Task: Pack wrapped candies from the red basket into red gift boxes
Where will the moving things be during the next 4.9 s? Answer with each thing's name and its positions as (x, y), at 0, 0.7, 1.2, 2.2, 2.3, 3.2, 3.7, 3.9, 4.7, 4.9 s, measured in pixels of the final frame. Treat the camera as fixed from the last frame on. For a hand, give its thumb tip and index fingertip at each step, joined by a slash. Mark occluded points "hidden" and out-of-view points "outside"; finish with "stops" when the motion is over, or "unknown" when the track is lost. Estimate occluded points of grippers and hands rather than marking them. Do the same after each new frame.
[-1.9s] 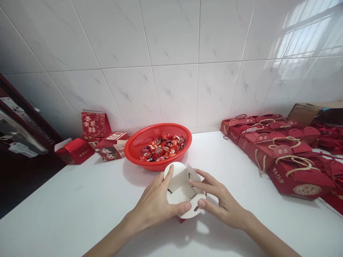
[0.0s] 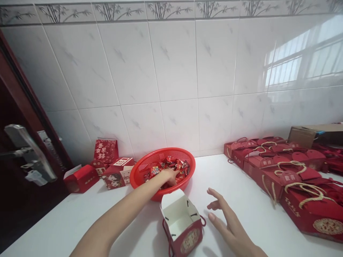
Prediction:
handful of red wrapped candies: hidden hidden hidden hidden hidden (184, 165) (177, 161) stops
left hand: (175, 189)/(181, 175) (172, 172)/(175, 161) (173, 167)/(171, 158) (173, 175)/(174, 173) (175, 169)/(176, 167) (181, 163)/(180, 157) (172, 160)/(173, 156) (171, 162)/(170, 152) (173, 161)/(169, 153) (175, 162)/(172, 155)
right hand: (211, 213)/(208, 192) (211, 217)/(208, 194) (210, 220)/(206, 196) (211, 220)/(205, 199) (211, 220)/(204, 199) (186, 171)/(191, 157) (172, 164)/(174, 155) (172, 163)/(174, 157) (177, 164)/(175, 155) (176, 164)/(174, 156)

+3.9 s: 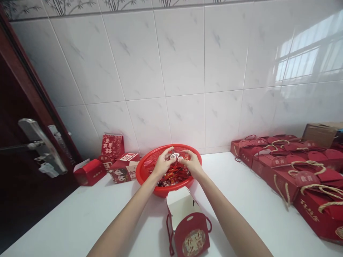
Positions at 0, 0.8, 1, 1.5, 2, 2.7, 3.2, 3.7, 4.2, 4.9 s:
right hand: (178, 159)/(179, 153) (182, 161)/(180, 151) (181, 160)/(179, 152) (181, 157)/(180, 152) (186, 156)/(184, 151) (183, 154)/(184, 152) (187, 154)/(187, 151) (185, 155)/(186, 152) (184, 156)/(182, 153) (182, 157)/(186, 154)

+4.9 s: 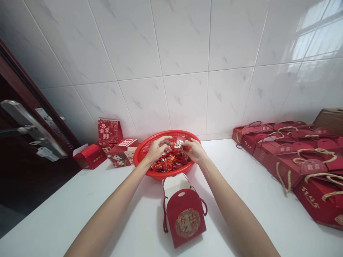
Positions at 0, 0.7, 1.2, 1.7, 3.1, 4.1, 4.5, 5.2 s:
handful of red wrapped candies: (181, 144) (183, 143) (182, 144) (182, 143) (182, 143) (181, 143) (182, 144) (175, 149)
dark red candy packet with round pink label: hidden hidden hidden hidden hidden (167, 150) (167, 140) (159, 141)
left hand: (167, 148)/(174, 141) (159, 163)/(163, 158) (159, 167)/(162, 163) (167, 151)/(166, 145) (164, 153)/(164, 156) (168, 149)/(168, 145) (171, 142)/(167, 140) (166, 149)/(161, 129)
right hand: (181, 143)/(185, 140) (183, 141)/(186, 140) (182, 141)/(186, 140) (182, 141)/(187, 140) (183, 142)/(187, 141) (180, 140)/(183, 139) (180, 139)/(183, 138) (170, 137)/(167, 136)

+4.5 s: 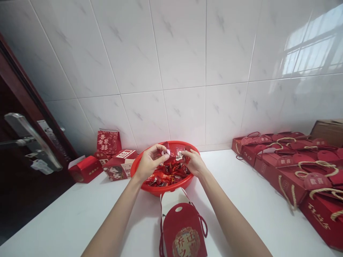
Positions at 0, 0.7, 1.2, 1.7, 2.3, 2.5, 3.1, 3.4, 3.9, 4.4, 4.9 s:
handful of red wrapped candies: (182, 156) (174, 163) (170, 170) (170, 170) (170, 165) (171, 165) (170, 166) (171, 166) (176, 161) (177, 160) (178, 158)
dark red candy packet with round pink label: (166, 153) (160, 154) (158, 160) (157, 160) (157, 159) (157, 159) (156, 160) (156, 160) (160, 162) (165, 161) (158, 157)
left hand: (170, 155)/(166, 152) (165, 164)/(161, 142) (157, 158)/(158, 146) (157, 159)/(156, 147) (155, 157)/(156, 145) (156, 158)/(156, 146) (158, 158)/(158, 146) (160, 162)/(157, 147) (163, 166)/(150, 137) (158, 168)/(162, 174) (156, 152)/(157, 148)
right hand: (180, 151)/(183, 150) (169, 151)/(166, 150) (164, 162)/(160, 153) (165, 163)/(160, 153) (162, 173)/(161, 153) (163, 174)/(161, 153) (163, 173)/(161, 155) (164, 174)/(162, 154) (171, 170)/(169, 150) (173, 163)/(170, 149) (174, 159)/(173, 148)

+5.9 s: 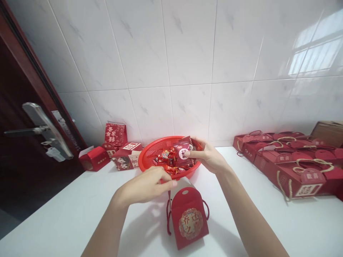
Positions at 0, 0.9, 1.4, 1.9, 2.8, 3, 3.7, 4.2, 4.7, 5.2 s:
red gift box with cord handles: (188, 215) (190, 216) (187, 219) (184, 222) (184, 227) (189, 225) (189, 219) (189, 220) (202, 217) (224, 212)
handful of red wrapped candies: (192, 151) (191, 150) (187, 187) (182, 209) (190, 223) hidden hidden hidden hidden hidden
dark red candy packet with round pink label: (184, 153) (184, 155) (182, 221) (182, 221) (182, 221) hidden hidden hidden hidden hidden
left hand: (178, 182)/(161, 194) (182, 212)/(174, 198) unknown
right hand: (184, 154)/(183, 142) (184, 158)/(182, 148) (181, 190)/(173, 180) (175, 185)/(172, 188) (198, 211)/(188, 200) (199, 214)/(186, 190) (206, 201)/(203, 190) (204, 201)/(203, 209) (225, 186)/(229, 197) (226, 186)/(226, 184)

